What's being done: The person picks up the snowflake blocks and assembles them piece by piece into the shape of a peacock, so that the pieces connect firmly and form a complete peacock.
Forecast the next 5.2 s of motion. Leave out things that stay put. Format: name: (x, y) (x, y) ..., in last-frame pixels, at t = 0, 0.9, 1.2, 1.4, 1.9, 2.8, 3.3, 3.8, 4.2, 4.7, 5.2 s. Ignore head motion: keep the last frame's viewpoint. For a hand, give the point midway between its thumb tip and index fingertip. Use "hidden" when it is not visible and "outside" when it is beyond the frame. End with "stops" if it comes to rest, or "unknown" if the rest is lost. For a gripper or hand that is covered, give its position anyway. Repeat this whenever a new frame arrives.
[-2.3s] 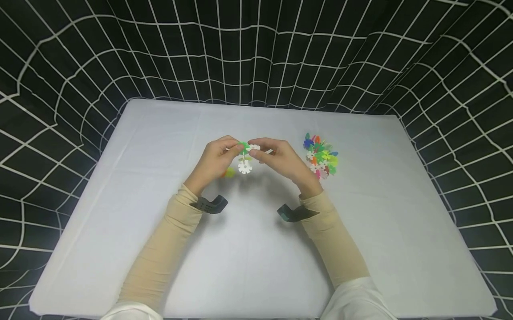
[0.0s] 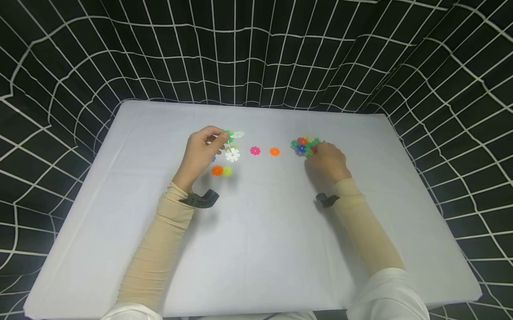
large multicolored snowflake block assembly: (308, 148) (279, 131) (275, 135) (275, 136) (270, 139) (294, 126) (315, 137) (313, 140) (309, 141) stops
small green and white snowflake block assembly: (232, 145) (247, 151) (247, 151) (247, 151) (248, 152) (285, 133) (315, 137) (315, 137) (311, 139) stops
left hand: (233, 135) (248, 141) (249, 141) (249, 142) (251, 142) (243, 134) (240, 135) (239, 135) (237, 134) (228, 134) (223, 157)
right hand: (320, 157) (281, 139) (277, 141) (278, 142) (274, 145) (298, 132) (322, 140) (324, 143) (314, 151) (312, 155) (263, 149)

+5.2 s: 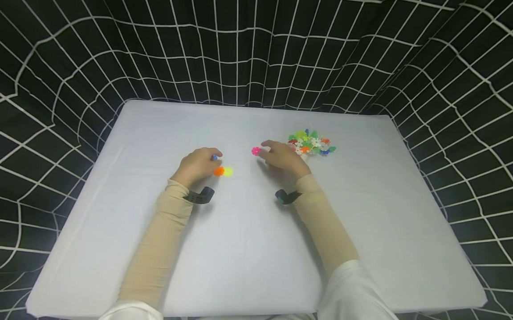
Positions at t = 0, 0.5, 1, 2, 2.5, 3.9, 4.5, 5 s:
pink snowflake block: (256, 151) (255, 155) (254, 147) (256, 149) (257, 144) (249, 132) stops
orange snowflake block: (219, 172) (219, 169) (237, 147) (248, 153) (248, 149) (241, 138) (242, 140) (238, 138)
orange snowflake block: (276, 152) (276, 152) (276, 152) (276, 152) (276, 152) (247, 147) (247, 148) (243, 145)
left hand: (225, 158) (223, 169) (241, 150) (252, 156) (250, 154) (245, 143) (244, 149) (242, 143)
right hand: (265, 150) (258, 158) (255, 151) (256, 145) (271, 159) (255, 153) (255, 154) (250, 151)

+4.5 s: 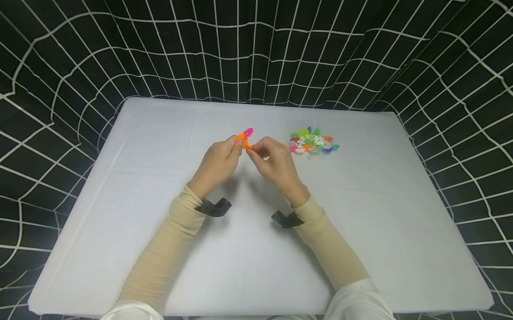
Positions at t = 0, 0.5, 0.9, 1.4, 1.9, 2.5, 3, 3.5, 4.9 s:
pink snowflake block: (248, 132) (247, 132) (236, 122) (236, 124) (226, 120) (234, 122) (237, 123) (226, 116) (212, 108)
orange snowflake block: (241, 140) (237, 137) (226, 131) (227, 131) (218, 127) (226, 129) (228, 130) (218, 124) (206, 117)
orange snowflake block: (248, 147) (243, 144) (235, 140) (233, 141) (228, 137) (235, 138) (236, 140) (227, 133) (217, 125)
yellow-green snowflake block: (228, 171) (228, 171) (228, 171) (229, 178) (244, 140) (246, 139) (245, 140) (237, 135) (226, 125)
blue snowflake block: (212, 157) (212, 157) (212, 157) (212, 157) (212, 157) (212, 157) (212, 157) (212, 157) (218, 166)
left hand: (244, 148) (242, 142) (233, 134) (234, 133) (228, 128) (234, 129) (237, 130) (228, 125) (216, 120)
right hand: (256, 153) (251, 150) (240, 166) (236, 179) (247, 143) (249, 141) (247, 141) (239, 143) (225, 164)

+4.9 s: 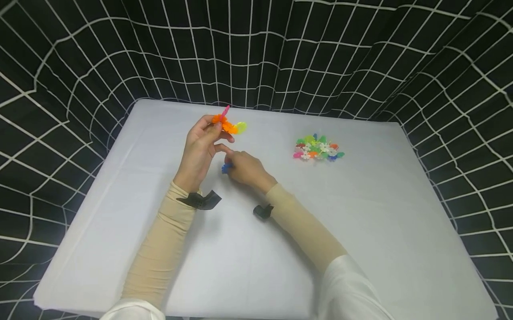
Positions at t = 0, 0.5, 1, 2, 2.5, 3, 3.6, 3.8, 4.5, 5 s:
pink snowflake block: (225, 111) (227, 113) (238, 119) (245, 121) (251, 127) (256, 134) (259, 143) (258, 142) (259, 143) (255, 139)
orange snowflake block: (219, 120) (221, 121) (232, 127) (238, 131) (241, 133) (243, 135) (249, 141) (248, 140) (247, 140) (243, 137)
orange snowflake block: (229, 128) (232, 129) (243, 132) (248, 135) (251, 139) (248, 143) (250, 152) (248, 152) stops
yellow-green snowflake block: (240, 128) (241, 124) (249, 126) (253, 130) hidden hidden (255, 155) (253, 154) stops
blue snowflake block: (226, 168) (248, 142) (254, 140) (258, 141) (260, 142) (252, 153) (253, 163) (250, 162) stops
left hand: (228, 123) (231, 123) (240, 130) (249, 135) (251, 138) (251, 137) (256, 144) (257, 143) (257, 143) (251, 139)
right hand: (232, 167) (253, 145) (260, 141) (263, 144) (263, 146) (257, 157) (263, 143) (263, 143) (284, 139) (321, 139)

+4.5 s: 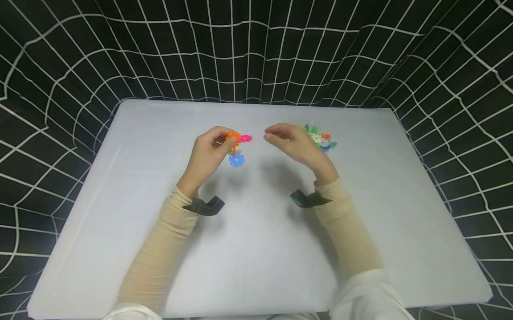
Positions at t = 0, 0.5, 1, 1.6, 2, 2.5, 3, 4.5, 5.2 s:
large multicolored snowflake block assembly: (318, 139) (318, 139) (301, 142) (302, 142) (295, 118) (277, 133) (264, 148) (262, 151) (260, 145)
pink snowflake block: (245, 139) (241, 135) (237, 132) (235, 131) (233, 128) (242, 134) (253, 142) (251, 145) (254, 136)
orange snowflake block: (233, 136) (229, 134) (224, 132) (222, 130) (220, 130) (230, 134) (240, 140) (240, 142) (246, 132)
orange snowflake block: (234, 148) (232, 146) (229, 144) (227, 143) (224, 141) (232, 146) (241, 152) (240, 154) hidden
yellow-green snowflake block: (239, 152) (237, 149) (233, 146) (231, 146) (228, 144) (236, 150) (244, 156) (244, 156) hidden
blue snowflake block: (236, 160) (235, 157) (231, 154) (230, 154) (227, 152) (235, 158) (242, 165) (241, 165) (242, 149)
left hand: (243, 138) (237, 136) (233, 133) (231, 131) (228, 130) (237, 135) (248, 140) (249, 142) (231, 128)
right hand: (272, 133) (311, 130) (312, 139) (313, 138) (305, 120) (287, 130) (277, 144) (276, 142) (276, 137)

